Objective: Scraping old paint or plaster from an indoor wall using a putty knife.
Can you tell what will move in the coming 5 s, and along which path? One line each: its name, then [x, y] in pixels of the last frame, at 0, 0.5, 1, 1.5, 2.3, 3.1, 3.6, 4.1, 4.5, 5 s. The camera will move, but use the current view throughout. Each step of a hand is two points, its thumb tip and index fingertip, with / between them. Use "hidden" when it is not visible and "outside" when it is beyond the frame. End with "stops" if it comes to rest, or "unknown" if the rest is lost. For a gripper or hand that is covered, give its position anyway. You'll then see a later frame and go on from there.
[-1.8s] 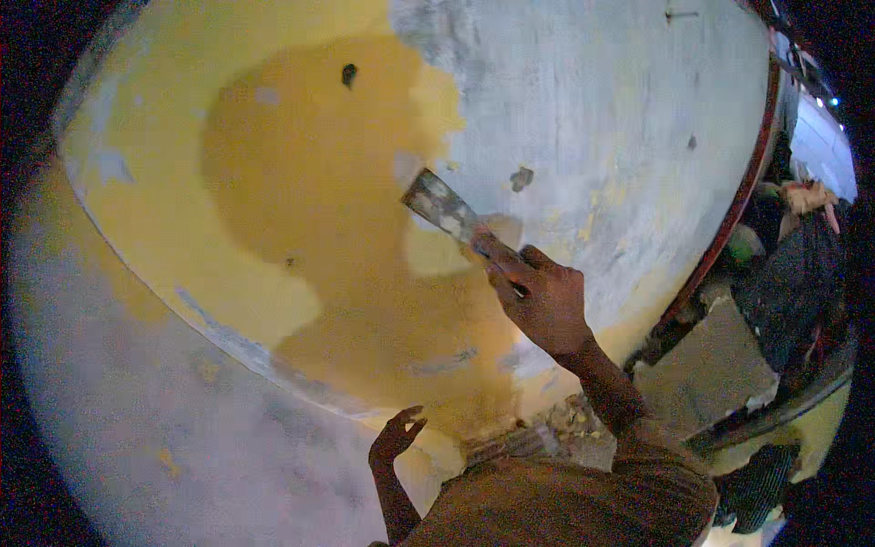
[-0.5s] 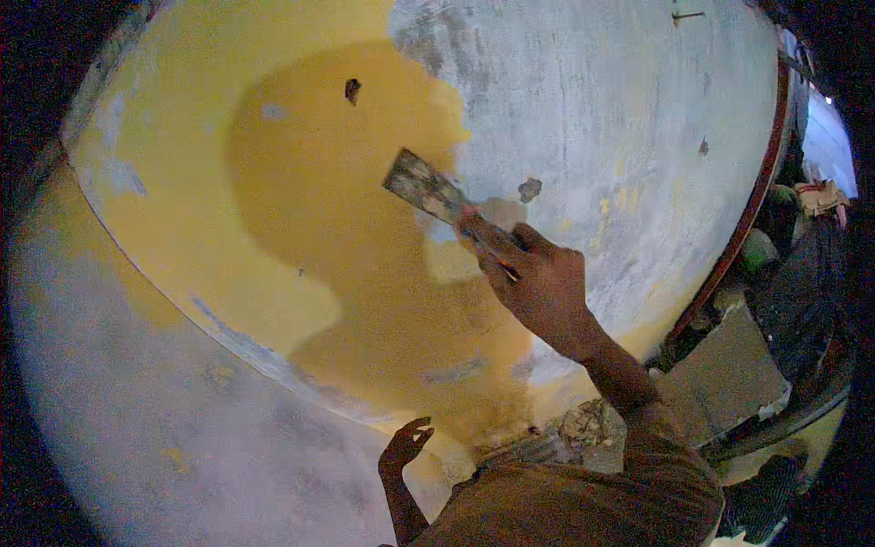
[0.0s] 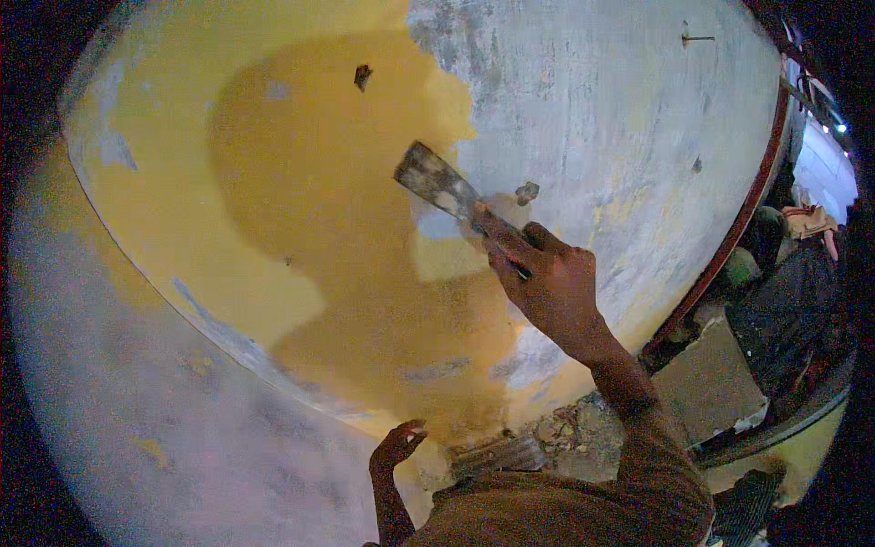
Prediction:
metal putty knife: [461, 201] [493, 244] [490, 247] [493, 225] [488, 233] [493, 229] [488, 227] [500, 229] stops
left hand: [426, 436]/[424, 424] [426, 446]/[422, 435] [422, 432]/[418, 421] [426, 432]/[421, 423] [448, 416]/[445, 405] [435, 422]/[434, 412] [444, 424]/[444, 415] [458, 418]/[458, 408] [451, 419]/[452, 409] [453, 428]/[453, 417]
right hand: [499, 253]/[480, 211] [525, 284]/[507, 249] [519, 284]/[503, 254] [529, 261]/[508, 234] [520, 268]/[499, 240] [526, 262]/[508, 231] [518, 255]/[503, 236] [528, 258]/[507, 233] [530, 259]/[504, 235] [536, 265]/[515, 241]

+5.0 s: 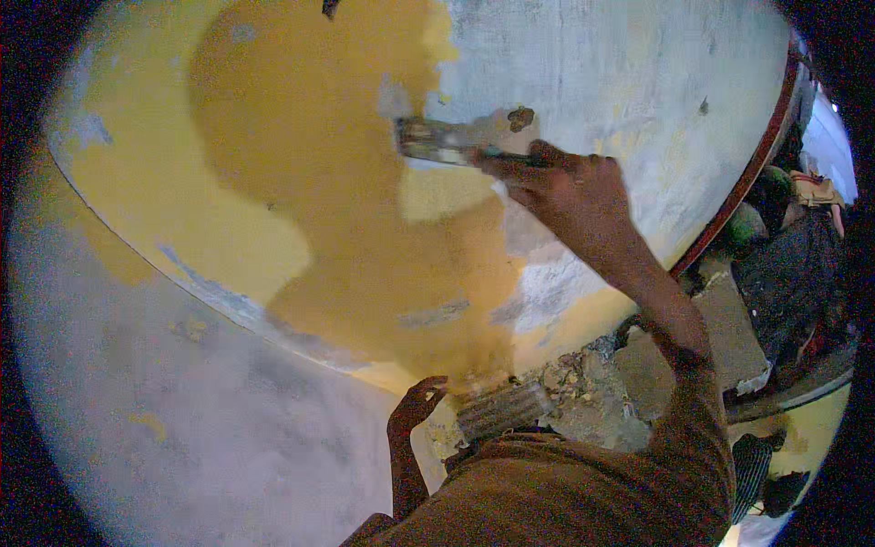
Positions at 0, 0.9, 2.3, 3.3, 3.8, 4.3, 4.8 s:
metal putty knife: [465, 148] [412, 148] [543, 203] [539, 194] [546, 184] [558, 183] [549, 180]
left hand: [445, 392]/[445, 379] [428, 400]/[427, 391] [443, 371]/[443, 362] [460, 362]/[459, 352] [458, 362]/[457, 353] [452, 364]/[452, 352] [448, 353]/[448, 343]
right hand: [521, 189]/[489, 159] [476, 183]/[438, 155] [569, 227]/[568, 202] [568, 211]/[570, 191] [571, 204]/[571, 182] [581, 204]/[577, 181] [579, 204]/[578, 182]

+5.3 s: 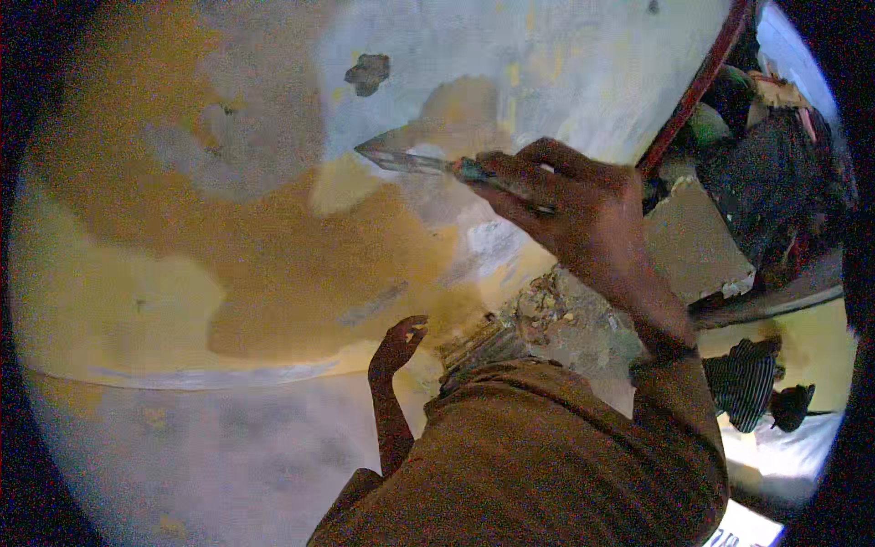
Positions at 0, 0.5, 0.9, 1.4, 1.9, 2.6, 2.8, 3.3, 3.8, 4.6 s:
metal putty knife: [450, 168] [482, 150] [503, 140] [490, 142] [450, 188] [493, 148] [467, 172] [472, 173] [473, 175] [489, 170]
left hand: [425, 333]/[424, 320] [412, 313]/[415, 304] [400, 320]/[402, 313] [407, 333]/[411, 324] [392, 356]/[396, 349] [399, 349]/[403, 340] [392, 356]/[395, 349] [410, 338]/[413, 330] [386, 362]/[389, 355] [340, 327]/[272, 331]
right hand: [503, 187]/[492, 159] [526, 173]/[518, 144] [547, 161]/[541, 133] [536, 161]/[524, 135] [505, 201]/[498, 167] [543, 168]/[530, 135] [530, 188]/[514, 163] [528, 192]/[508, 170] [525, 187]/[516, 158] [547, 194]/[532, 166]

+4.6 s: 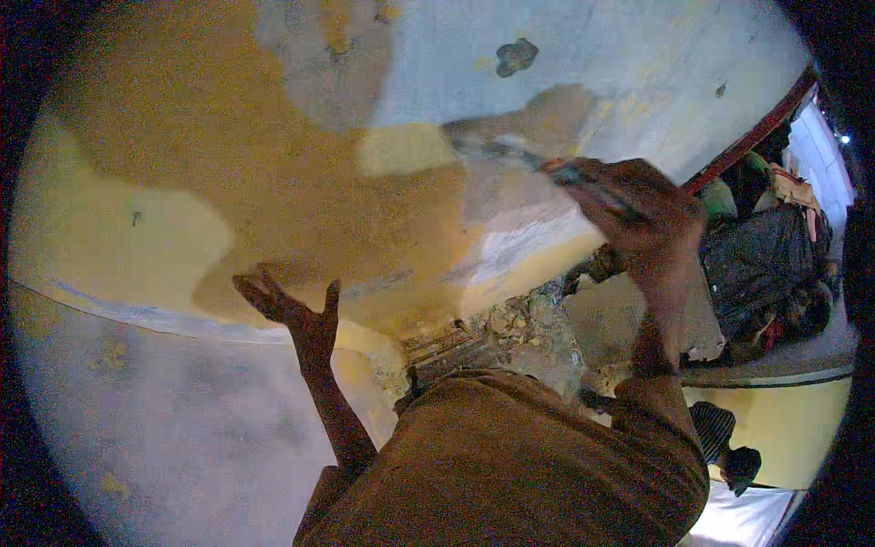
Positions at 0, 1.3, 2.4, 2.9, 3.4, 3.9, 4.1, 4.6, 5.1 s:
metal putty knife: [540, 163] [521, 166] [515, 151] [490, 157] [522, 164] [537, 172] [522, 185] [523, 179] [521, 173]
left hand: [331, 282]/[262, 268] [345, 269]/[263, 256] [341, 276]/[266, 249] [342, 288]/[263, 262] [353, 277]/[280, 255] stops
right hand: [583, 198]/[579, 170] [549, 191]/[553, 169] [540, 173]/[549, 152] [526, 179]/[526, 146] [573, 193]/[564, 165] [565, 207]/[557, 182] [559, 213]/[561, 188] [564, 205]/[564, 178] [568, 198]/[567, 177]

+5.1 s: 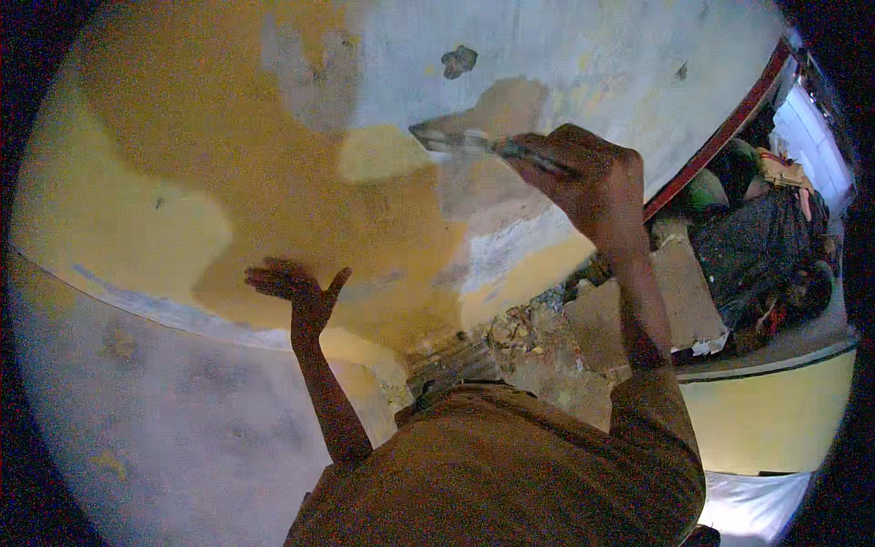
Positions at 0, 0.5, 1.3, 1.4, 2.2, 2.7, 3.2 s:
metal putty knife: [489, 145] [449, 166] [498, 149] [480, 158] [495, 137] [510, 135] [482, 141]
right hand: [535, 163]/[531, 143] [483, 181]/[474, 159] [528, 173]/[517, 150] [521, 181]/[510, 160] [533, 155]/[530, 132] [543, 153]/[536, 131] [518, 158]/[513, 135]

